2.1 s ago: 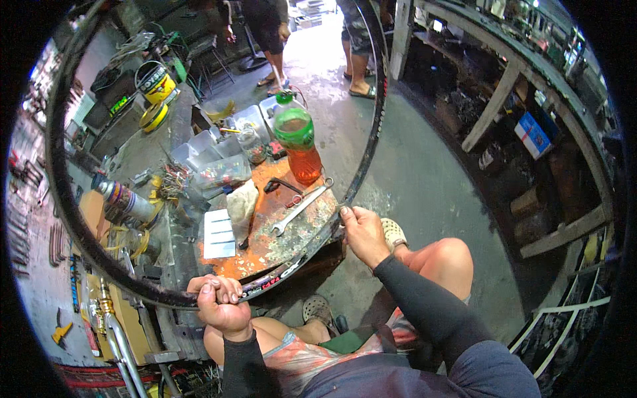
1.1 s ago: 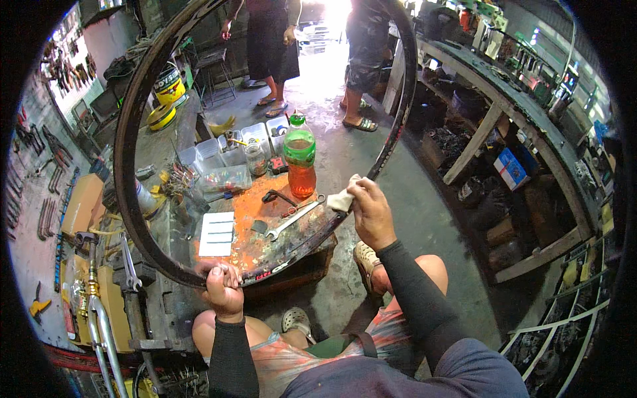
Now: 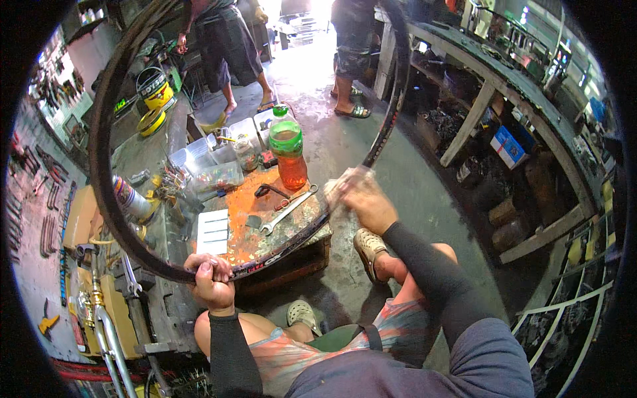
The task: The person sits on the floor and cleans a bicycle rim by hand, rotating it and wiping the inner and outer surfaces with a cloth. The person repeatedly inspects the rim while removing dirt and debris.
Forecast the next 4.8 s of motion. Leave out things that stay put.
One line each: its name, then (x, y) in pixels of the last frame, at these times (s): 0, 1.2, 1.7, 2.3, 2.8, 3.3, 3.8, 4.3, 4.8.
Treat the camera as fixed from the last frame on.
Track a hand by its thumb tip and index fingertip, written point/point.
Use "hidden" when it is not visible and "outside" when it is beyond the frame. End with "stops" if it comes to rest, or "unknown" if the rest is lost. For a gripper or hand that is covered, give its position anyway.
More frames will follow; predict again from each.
black bicycle rim: (249, 119) (244, 117) (281, 120) (285, 147) (271, 135) (309, 162) (347, 121) (252, 126) (242, 122)
black and off-white cloth: (344, 187) (293, 237) (408, 191) (389, 190) (391, 191) (433, 163) (478, 20) (509, 105) (335, 199)
left hand: (205, 261)/(210, 263) (193, 254)/(199, 258) (194, 260)/(201, 262) (168, 281)/(176, 291) (177, 296)/(187, 298) (155, 256)/(149, 245) (102, 255)/(98, 238) (107, 233)/(108, 232) (110, 265)/(114, 270)
right hand: (350, 210)/(344, 206) (294, 249)/(283, 240) (413, 181)/(405, 176) (411, 170)/(390, 168) (388, 176)/(385, 171) (423, 156)/(427, 150) (461, 19)/(473, 20) (476, 106)/(491, 88) (317, 219)/(309, 206)

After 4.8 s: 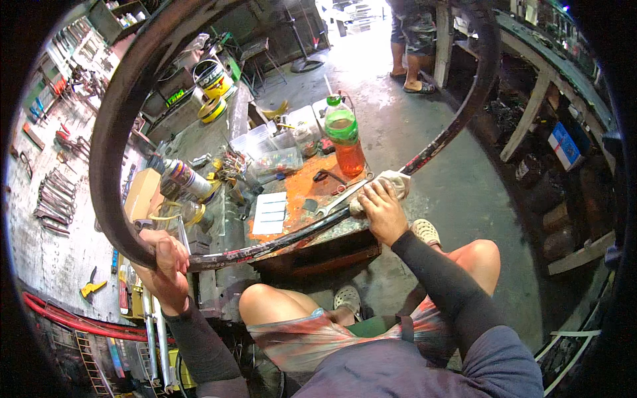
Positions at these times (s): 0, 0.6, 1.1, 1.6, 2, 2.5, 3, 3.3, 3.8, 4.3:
black bicycle rim: (291, 114) (251, 124) (267, 134) (386, 203) (396, 237) (421, 233) (386, 248) (388, 242) (376, 237) (418, 175)
black and off-white cloth: (383, 189) (258, 264) (432, 177) (501, 202) (516, 181) (300, 127) (441, 136) (501, 201) (469, 285) (549, 210)
left hand: (161, 240)/(165, 245) (153, 235)/(156, 253) (154, 247)/(163, 259) (239, 255)/(251, 260) (247, 194)/(248, 170) (267, 216)/(258, 194) (233, 250)/(228, 223) (233, 246)/(238, 252) (235, 236)/(238, 246) (228, 266)/(224, 228)
right hand: (367, 208)/(360, 195) (260, 280)/(246, 261) (439, 175)/(431, 168) (497, 195)/(497, 178) (512, 178)/(506, 154) (312, 160)/(309, 142) (435, 129)/(425, 103) (498, 195)/(498, 173) (465, 284)/(478, 265) (540, 209)/(533, 189)

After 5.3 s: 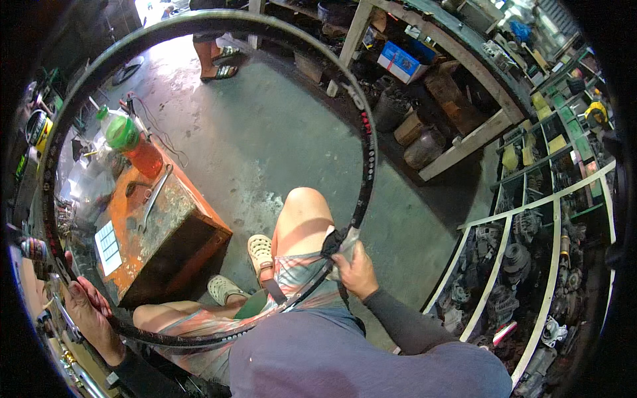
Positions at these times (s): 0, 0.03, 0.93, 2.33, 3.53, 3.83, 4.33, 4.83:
black bicycle rim: (209, 177) (208, 179) (72, 151) (44, 173) (71, 142) (74, 151) (59, 166) (57, 174)
black and off-white cloth: (338, 246) (341, 255) (282, 109) (100, 220) stops
small gray sandpaper piece: (132, 222) (132, 222) (132, 222) (140, 190) (188, 166) hidden hidden hidden
right hand: (335, 256)/(347, 245) (339, 261)/(348, 251) (301, 115)/(290, 101) (134, 214)/(139, 205) (192, 174)/(183, 168) (187, 218)/(171, 206) (175, 261)/(159, 231) (185, 252)/(167, 219)

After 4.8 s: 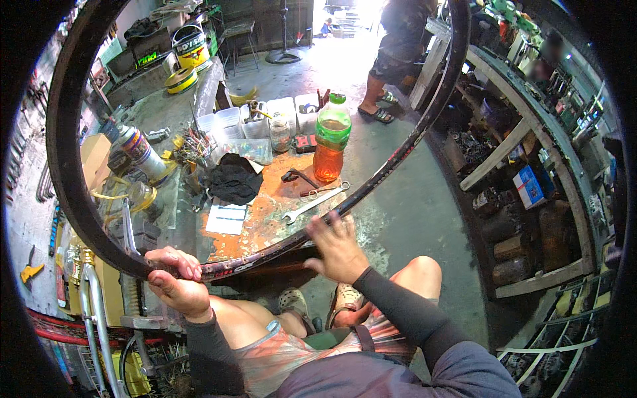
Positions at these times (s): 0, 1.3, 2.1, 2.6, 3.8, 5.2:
black bicycle rim: (254, 109) (293, 93) (307, 97) (295, 96) (239, 121) (239, 128)
left hand: (146, 280)/(172, 259) (163, 291)/(181, 260) (165, 282)/(182, 255) (161, 275)/(179, 251) (144, 285)/(169, 261) (148, 295)/(171, 263)
right hand: (309, 263)/(311, 226) (357, 223)/(369, 188) (397, 186)/(406, 153) (394, 191)/(400, 158) (257, 289)/(257, 249) (238, 301)/(234, 260)

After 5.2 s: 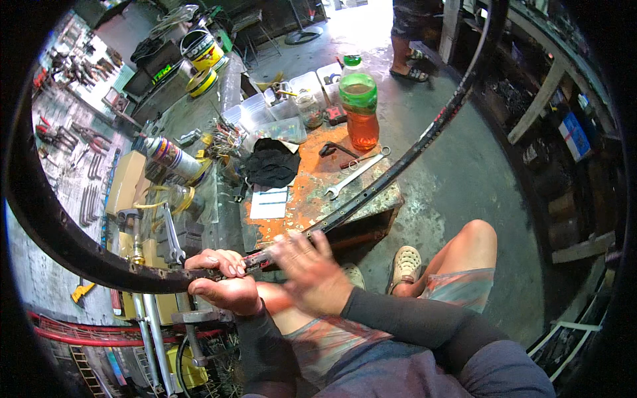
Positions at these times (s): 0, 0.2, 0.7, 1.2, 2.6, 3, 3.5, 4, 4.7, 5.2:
black bicycle rim: (251, 114) (248, 117) (253, 112) (258, 112) (301, 58) (314, 63) (288, 83) (270, 87) (252, 102) (249, 103)
left hand: (186, 294)/(208, 259) (185, 294)/(207, 261) (187, 296)/(209, 262) (188, 291)/(210, 260) (150, 186)/(151, 177) (144, 229)/(155, 194) (140, 294)/(164, 256) (136, 298)/(158, 261) (127, 290)/(157, 261) (130, 298)/(157, 267)
right hand: (285, 287)/(275, 246) (282, 287)/(274, 246) (289, 282)/(283, 239) (357, 231)/(350, 197) (461, 101)/(447, 96) (498, 62)/(492, 56) (384, 191)/(375, 184) (364, 214)/(354, 196) (346, 246)/(333, 218) (353, 239)/(343, 206)

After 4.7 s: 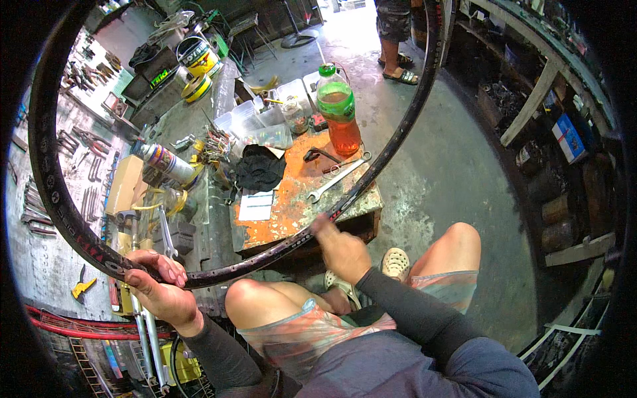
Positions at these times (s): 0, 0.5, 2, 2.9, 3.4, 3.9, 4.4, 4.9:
black bicycle rim: (235, 114) (232, 115) (240, 115) (255, 99) (341, 117) (348, 116) (260, 95) (246, 94)
left hand: (124, 277)/(151, 255) (126, 284)/(151, 260) (134, 297)/(156, 267) (146, 303)/(162, 267) (176, 320)/(176, 273) (182, 308)/(186, 256) (142, 288)/(165, 264) (127, 257)/(158, 250)
right hand: (330, 247)/(317, 220) (337, 241)/(327, 209) (334, 252)/(318, 224) (362, 215)/(352, 190) (360, 216)/(350, 199) (363, 207)/(352, 194) (329, 247)/(314, 223) (341, 239)/(328, 211)

